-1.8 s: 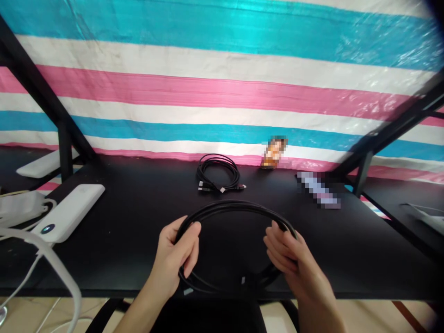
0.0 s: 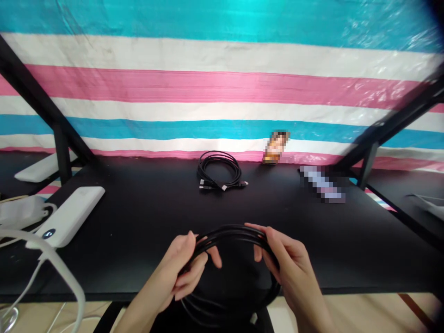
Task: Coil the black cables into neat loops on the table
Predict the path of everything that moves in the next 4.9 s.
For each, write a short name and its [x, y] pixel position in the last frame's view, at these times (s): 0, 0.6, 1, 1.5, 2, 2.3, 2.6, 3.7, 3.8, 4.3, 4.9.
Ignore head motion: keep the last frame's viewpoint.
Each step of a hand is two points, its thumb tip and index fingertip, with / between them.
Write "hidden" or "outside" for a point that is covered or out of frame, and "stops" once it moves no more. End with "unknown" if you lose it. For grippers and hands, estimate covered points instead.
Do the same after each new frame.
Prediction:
black cable: [230, 274] [226, 277] [248, 227] [222, 197] [220, 165] [219, 171] stops
left hand: [200, 232]/[215, 266] [206, 254]/[203, 256] [222, 238]/[225, 263] [211, 205]/[200, 199] [209, 168]/[199, 165] [196, 182]/[190, 174] [186, 181]/[185, 184] [185, 188]/[180, 190] stops
right hand: [261, 227]/[241, 225] [248, 242]/[264, 266] [307, 221]/[303, 256] [254, 196]/[249, 206] [238, 162]/[237, 165] [239, 175]/[238, 169] [251, 173]/[248, 172] [250, 180]/[252, 185] stops

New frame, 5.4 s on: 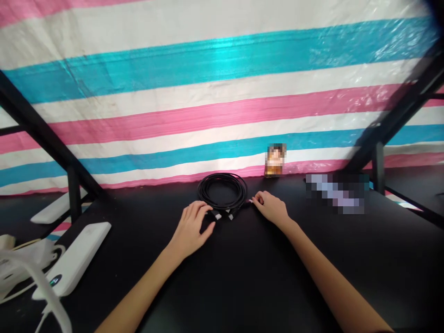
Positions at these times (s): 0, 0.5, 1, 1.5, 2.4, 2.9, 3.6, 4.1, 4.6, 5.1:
black cable: [222, 192] [221, 193] [153, 205] [145, 205] [143, 205] [104, 200] [225, 224] [221, 232] [199, 198] [204, 196]
left hand: [211, 221]/[211, 209] [230, 220]/[224, 208] [157, 227]/[158, 217] [168, 211]/[160, 210] [162, 212]/[160, 209] [90, 192]/[101, 189] [235, 232]/[234, 230] [197, 218]/[200, 208] [146, 193]/[153, 196] [154, 195]/[160, 198]
right hand: [254, 198]/[257, 203] [253, 199]/[258, 205] [253, 199]/[258, 205] [253, 198]/[256, 203] [253, 203]/[255, 207] [248, 205]/[251, 210] [246, 191]/[230, 202] [239, 198]/[230, 197] [277, 177]/[268, 178] [288, 175]/[279, 179]

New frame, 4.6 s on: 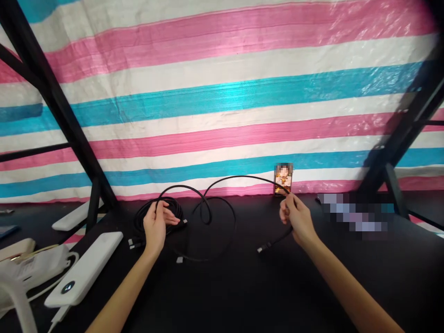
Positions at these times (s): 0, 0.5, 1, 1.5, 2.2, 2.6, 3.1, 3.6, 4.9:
black cable: [210, 213] [215, 211] [231, 234] [236, 230] [234, 224] [227, 215] [222, 215] stops
left hand: [164, 202]/[169, 206] [172, 204]/[175, 208] [214, 239]/[217, 226] [194, 222]/[196, 218] [194, 212]/[191, 228] [154, 199]/[148, 218] [154, 199]/[149, 218] [177, 206]/[171, 221] [199, 223]/[198, 229]
right hand: [286, 192]/[278, 194] [298, 191]/[289, 195] [247, 217]/[244, 211] [255, 207]/[252, 216] [260, 205]/[255, 213] [286, 191]/[275, 197] [300, 190]/[291, 194] [287, 194]/[280, 198] [255, 210]/[249, 203]

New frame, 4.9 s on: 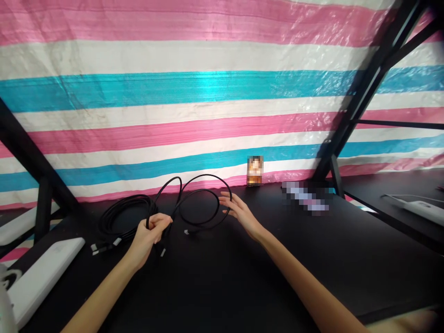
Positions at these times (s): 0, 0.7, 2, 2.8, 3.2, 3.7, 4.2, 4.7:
black cable: [194, 205] [199, 211] [210, 206] [215, 218] [205, 218] [213, 203] [204, 211] [207, 235]
left hand: [170, 218]/[170, 225] [177, 227]/[178, 243] [174, 214]/[182, 217] [194, 200]/[187, 219] [180, 205]/[173, 226] [200, 219]/[196, 223] [178, 206]/[179, 217] [182, 207]/[170, 234]
right hand: [226, 201]/[221, 194] [225, 214]/[217, 207] [228, 204]/[225, 201] [235, 196]/[245, 216] [228, 197]/[236, 212] [236, 201]/[246, 215] [223, 204]/[220, 214] [228, 199]/[222, 201]

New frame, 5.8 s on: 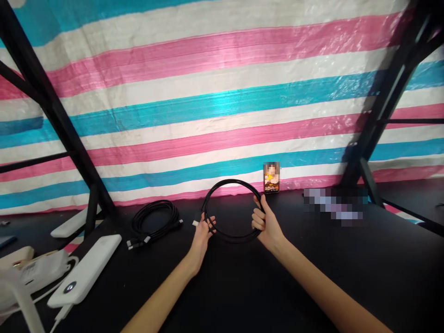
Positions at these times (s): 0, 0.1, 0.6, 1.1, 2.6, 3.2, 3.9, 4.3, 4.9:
black cable: [232, 211] [231, 211] [229, 214] [230, 255] [235, 218] [235, 223] [235, 225] [227, 214] [224, 210]
left hand: [206, 217]/[208, 212] [218, 224]/[210, 215] [216, 221]/[222, 228] [214, 218]/[212, 232] [232, 253]/[228, 229] [221, 247]/[234, 250] [231, 257]/[238, 243] [204, 226]/[208, 217] [179, 220]/[169, 224]
right hand: [262, 193]/[254, 198] [261, 193]/[253, 199] [260, 194]/[250, 200] [232, 214]/[228, 207] [247, 210]/[243, 213] [246, 208]/[245, 201] [251, 262]/[231, 235] [240, 229]/[234, 228] [240, 224]/[238, 223]

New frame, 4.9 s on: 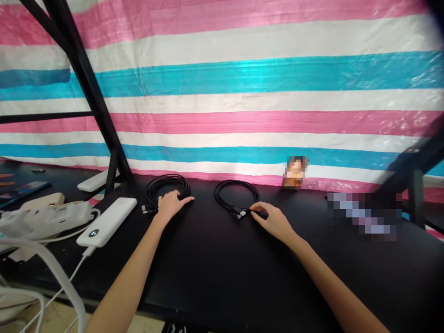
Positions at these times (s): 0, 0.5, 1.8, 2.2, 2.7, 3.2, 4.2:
black cable: [167, 190] [161, 185] [242, 223] [245, 222] [243, 209] [235, 202] [221, 194]
left hand: [192, 196]/[182, 198] [170, 182]/[171, 182] [216, 200]/[218, 196] [217, 195]/[214, 188] [182, 174]/[185, 178] [165, 173]/[168, 183] [191, 178]/[193, 186]
right hand: [253, 213]/[251, 211] [259, 211]/[256, 210] [253, 202]/[247, 200] [265, 191]/[252, 211] [277, 187]/[272, 195] [299, 183]/[291, 186] [252, 205]/[247, 213]

